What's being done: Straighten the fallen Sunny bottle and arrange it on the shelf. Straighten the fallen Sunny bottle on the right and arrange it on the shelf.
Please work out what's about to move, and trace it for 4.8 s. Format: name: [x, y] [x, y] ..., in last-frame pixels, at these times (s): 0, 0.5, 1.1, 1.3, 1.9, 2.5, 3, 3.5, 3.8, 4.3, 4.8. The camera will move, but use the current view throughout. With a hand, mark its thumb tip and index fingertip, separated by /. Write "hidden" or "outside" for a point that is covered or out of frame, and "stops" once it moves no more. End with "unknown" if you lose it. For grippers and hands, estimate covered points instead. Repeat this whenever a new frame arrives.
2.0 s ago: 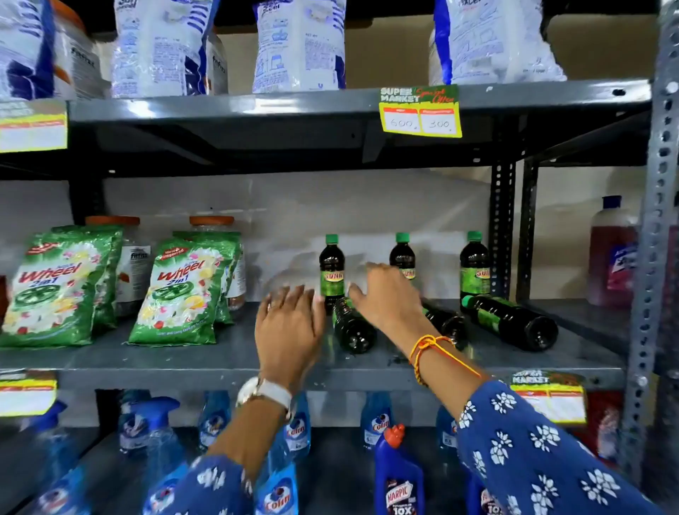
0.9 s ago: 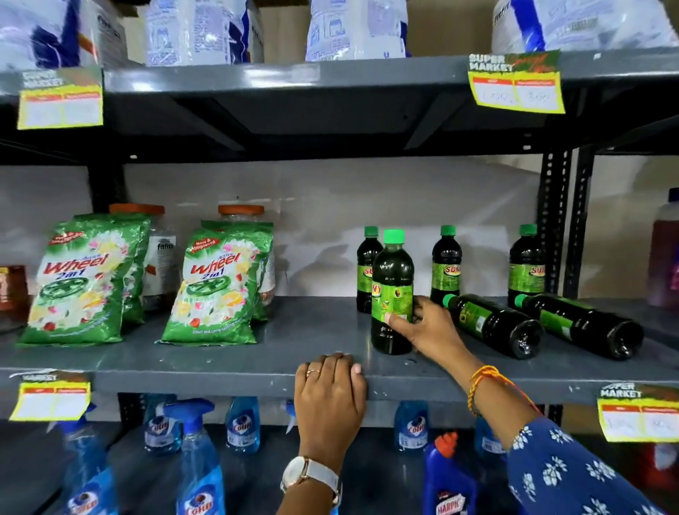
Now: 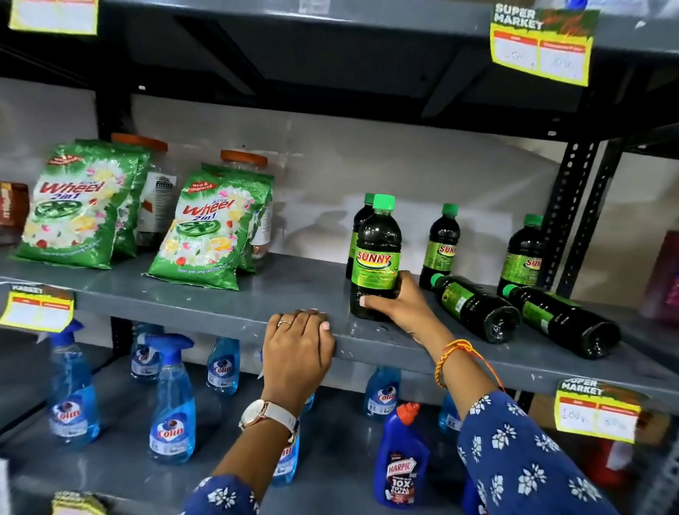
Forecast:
dark Sunny bottle with green cap and label: [474, 308] [474, 308] [474, 308] [474, 308] [468, 295] [474, 271] [469, 272] [472, 272] [473, 273] [486, 282] [492, 285]
left hand: [322, 322]/[320, 326] [322, 323]/[320, 328] [322, 324]/[319, 333] [322, 325]/[319, 332] [454, 344]/[445, 346] [447, 340]/[438, 344] stops
right hand: [359, 300]/[372, 278] [355, 299]/[379, 277] [354, 314]/[381, 284] [353, 315]/[383, 286] [466, 302]/[479, 290] [470, 289]/[484, 293] [456, 304]/[490, 284] [464, 299]/[482, 281] [457, 307]/[482, 287] [470, 324]/[490, 294] [474, 326]/[496, 298]

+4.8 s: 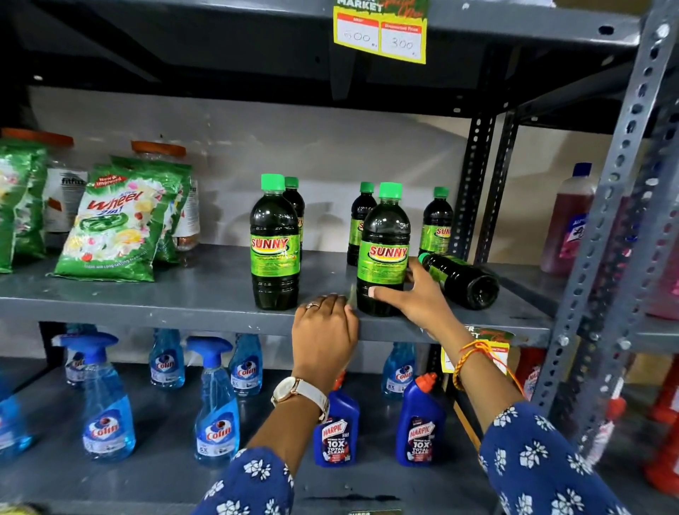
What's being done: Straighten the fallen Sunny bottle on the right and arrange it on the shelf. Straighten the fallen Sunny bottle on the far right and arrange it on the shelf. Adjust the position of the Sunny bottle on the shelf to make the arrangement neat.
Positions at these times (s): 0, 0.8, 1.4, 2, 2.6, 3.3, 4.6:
dark Sunny bottle with green cap and label: [458, 279] [454, 271] [460, 248] [459, 248] [456, 248] [470, 254] [481, 257]
left hand: [344, 310]/[340, 310] [454, 311]/[445, 323] [448, 309]/[444, 321] [448, 311]/[442, 319] [447, 311]/[441, 320] [449, 313]/[443, 322] [305, 286]/[243, 265]
right hand: [368, 291]/[386, 264] [453, 276]/[467, 264] [452, 267]/[457, 257] [451, 283]/[472, 256] [450, 279]/[464, 257] [467, 285]/[474, 270] [355, 290]/[383, 271]

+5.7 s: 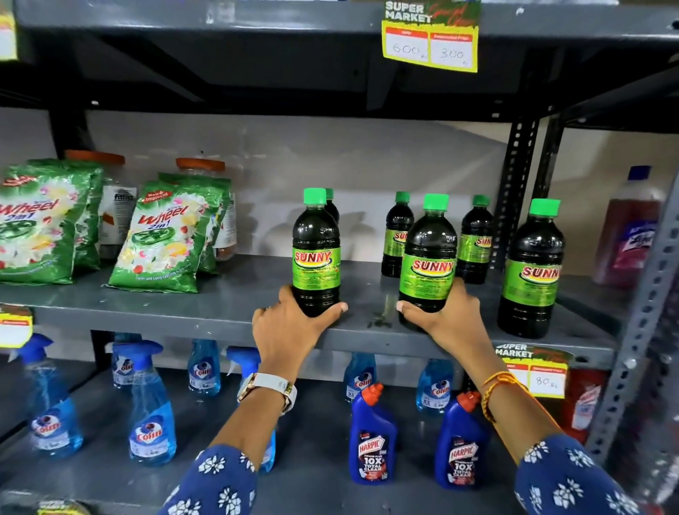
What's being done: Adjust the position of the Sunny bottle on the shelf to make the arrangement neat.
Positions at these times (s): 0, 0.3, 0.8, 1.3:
left hand: [342, 302]/[295, 292] [371, 323]/[316, 284] [454, 312]/[395, 294] [455, 310]/[398, 298]
right hand: [396, 307]/[429, 286] [457, 298]/[507, 258] [508, 318]/[519, 294] [509, 315]/[518, 293]

